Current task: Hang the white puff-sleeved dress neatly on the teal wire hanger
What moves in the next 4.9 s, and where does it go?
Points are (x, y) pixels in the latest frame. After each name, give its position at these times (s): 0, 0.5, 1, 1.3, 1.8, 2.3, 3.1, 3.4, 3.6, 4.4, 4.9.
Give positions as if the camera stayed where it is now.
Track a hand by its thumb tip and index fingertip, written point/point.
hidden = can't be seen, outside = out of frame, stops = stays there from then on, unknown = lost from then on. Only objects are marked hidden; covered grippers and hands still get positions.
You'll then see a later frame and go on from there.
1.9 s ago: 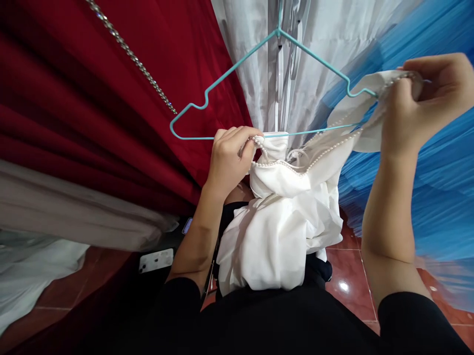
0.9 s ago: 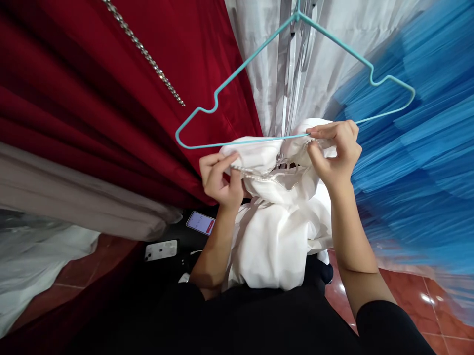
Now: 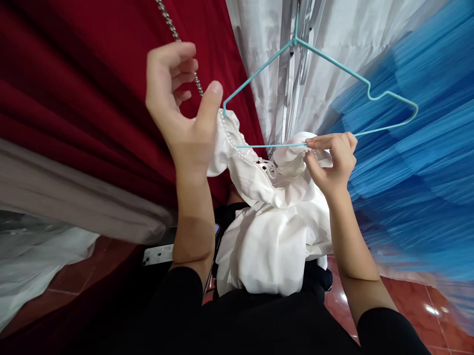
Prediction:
teal wire hanger: (298, 99) (295, 95) (291, 98) (285, 98) (293, 95) (292, 94) (289, 95) (292, 93) (285, 95) (296, 95) (296, 96)
white puff-sleeved dress: (276, 211) (277, 207) (287, 205) (284, 205) (282, 203) (281, 203) (282, 208) (287, 208) (285, 209) (277, 211) (277, 213)
left hand: (217, 88)/(199, 54) (279, 142)/(294, 144) (277, 145)/(293, 150) (272, 145)/(287, 147) (267, 142)/(278, 139) (188, 109)/(195, 94) (264, 143)/(270, 138) (264, 143)/(271, 142) (259, 143)/(267, 142) (264, 145)/(274, 142) (221, 163)/(213, 154)
right hand: (309, 149)/(309, 151) (317, 160)/(317, 159) (423, 91)/(435, 94) (379, 78)/(382, 84) (285, 153)/(277, 141) (293, 149)/(283, 142) (289, 155)/(279, 144) (343, 115)/(360, 90) (370, 108)/(363, 96) (308, 148)/(303, 144) (309, 148)/(305, 147)

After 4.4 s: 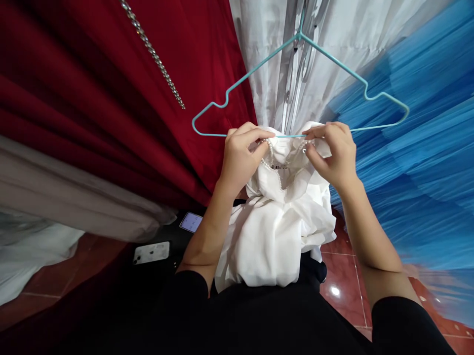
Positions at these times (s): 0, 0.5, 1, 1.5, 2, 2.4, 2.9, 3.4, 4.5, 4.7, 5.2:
teal wire hanger: (298, 93) (298, 94) (299, 95) (300, 93) (296, 94) (293, 94) (293, 97) (296, 92) (293, 93) (288, 92) (288, 91)
white puff-sleeved dress: (277, 207) (277, 210) (274, 205) (275, 205) (276, 202) (283, 199) (280, 199) (278, 199) (284, 204) stops
left hand: (265, 142)/(275, 139) (220, 159)/(213, 150) (176, 74)/(163, 88) (276, 106)/(274, 117) (279, 141)/(291, 145) (280, 142)/(293, 145) (275, 142)/(289, 144) (189, 97)/(198, 87) (263, 144)/(276, 139) (266, 142)/(276, 141) (261, 139)/(273, 140)
right hand: (308, 146)/(303, 142) (309, 146)/(305, 145) (310, 148)/(307, 147) (309, 150)/(308, 150) (379, 142)/(381, 146) (415, 102)/(430, 94) (288, 150)/(283, 137) (294, 149)/(285, 140) (329, 131)/(340, 108) (362, 114)/(361, 100) (376, 128)/(376, 124)

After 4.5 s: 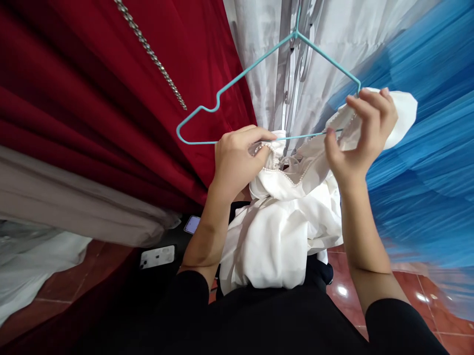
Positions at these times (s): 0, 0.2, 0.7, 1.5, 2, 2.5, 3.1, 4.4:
teal wire hanger: (290, 93) (286, 92) (286, 91) (302, 90) (300, 93) (301, 93) (294, 92) (297, 92)
white puff-sleeved dress: (286, 205) (288, 205) (286, 206) (280, 206) (274, 208) (280, 205) (284, 201) (278, 201)
left hand: (262, 146)/(275, 140) (265, 143)/(276, 142) (261, 141)/(273, 142) (231, 156)/(231, 150) (186, 81)/(167, 90) (289, 143)/(300, 142) (280, 144)/(298, 144) (228, 112)/(223, 101)
right hand: (329, 130)/(339, 106) (362, 111)/(361, 97) (377, 125)/(377, 120) (315, 141)/(307, 141) (316, 145)/(309, 143) (317, 147)/(310, 145) (412, 117)/(420, 119) (291, 147)/(282, 140)

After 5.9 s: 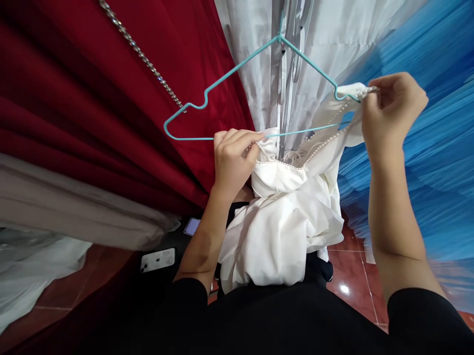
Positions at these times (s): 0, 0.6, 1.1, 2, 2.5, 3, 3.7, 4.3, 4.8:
teal wire hanger: (274, 93) (286, 93) (290, 92) (296, 94) (287, 95) (280, 94) (283, 93) (274, 94) (286, 95)
white puff-sleeved dress: (286, 203) (284, 207) (279, 207) (272, 203) (279, 202) (282, 200) (278, 199) (282, 201) (280, 204)
left hand: (251, 141)/(263, 141) (261, 144)/(273, 142) (196, 153)/(187, 153) (285, 141)/(295, 143) (275, 141)/(290, 147) (270, 143)/(285, 146) (229, 122)/(233, 96) (193, 142)/(188, 139) (256, 146)/(261, 143)
right hand: (369, 100)/(363, 90) (295, 147)/(294, 146) (298, 143)/(297, 144) (298, 149)/(297, 149) (356, 146)/(359, 143) unknown

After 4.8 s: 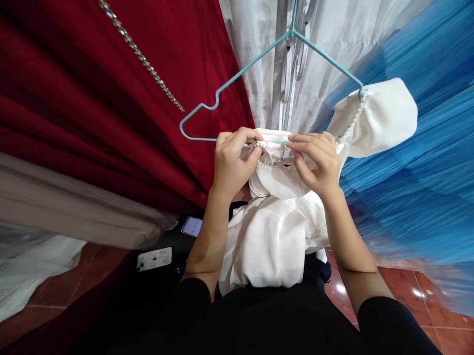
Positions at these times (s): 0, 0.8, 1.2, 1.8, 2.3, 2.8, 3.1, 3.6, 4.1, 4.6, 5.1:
teal wire hanger: (289, 93) (283, 90) (294, 89) (293, 88) (294, 91) (299, 89) (299, 90) (291, 91) (286, 91) (285, 92) (291, 88)
left hand: (257, 145)/(262, 141) (252, 141)/(262, 142) (258, 143)/(269, 143) (220, 160)/(216, 156) (152, 101)/(147, 86) (227, 100)/(232, 88) (283, 142)/(298, 143) (274, 142)/(291, 147) (272, 144)/(290, 145) (273, 143)/(286, 147) (231, 113)/(219, 88)
right hand: (296, 150)/(283, 143) (385, 112)/(393, 117) (328, 151)/(326, 149) (308, 142)/(292, 140) (309, 143)/(293, 141) (309, 144)/(294, 143) (306, 149)/(294, 145) (404, 128)/(436, 105) (373, 90)/(394, 70) (287, 147)/(282, 127) (286, 151)/(275, 141)

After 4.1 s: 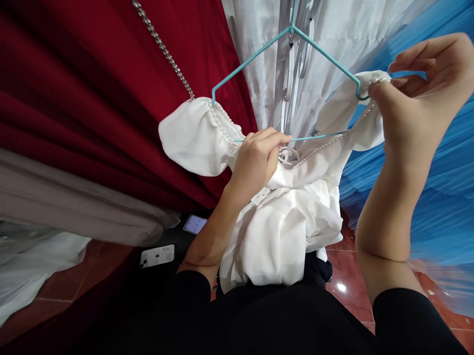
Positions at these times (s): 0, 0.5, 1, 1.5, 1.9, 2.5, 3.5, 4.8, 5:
teal wire hanger: (289, 91) (287, 92) (294, 87) (286, 89) (283, 87) (293, 89) (294, 89) (302, 91) (303, 91)
white puff-sleeved dress: (281, 199) (281, 200) (278, 199) (281, 200) (284, 205) (287, 203) (284, 205) (273, 206) (273, 205)
left hand: (274, 144)/(292, 145) (275, 143)/(289, 147) (233, 113)/(221, 88) (167, 116)/(162, 112) (254, 157)/(256, 156) (272, 148)/(283, 143) (273, 141)/(283, 140) unknown
right hand: (377, 89)/(400, 68) (289, 147)/(284, 127) (288, 151)/(277, 141) (290, 150)/(277, 141) (288, 150)/(274, 141) (346, 119)/(368, 91) (308, 147)/(295, 147) (313, 144)/(299, 141) (312, 143)/(298, 141)

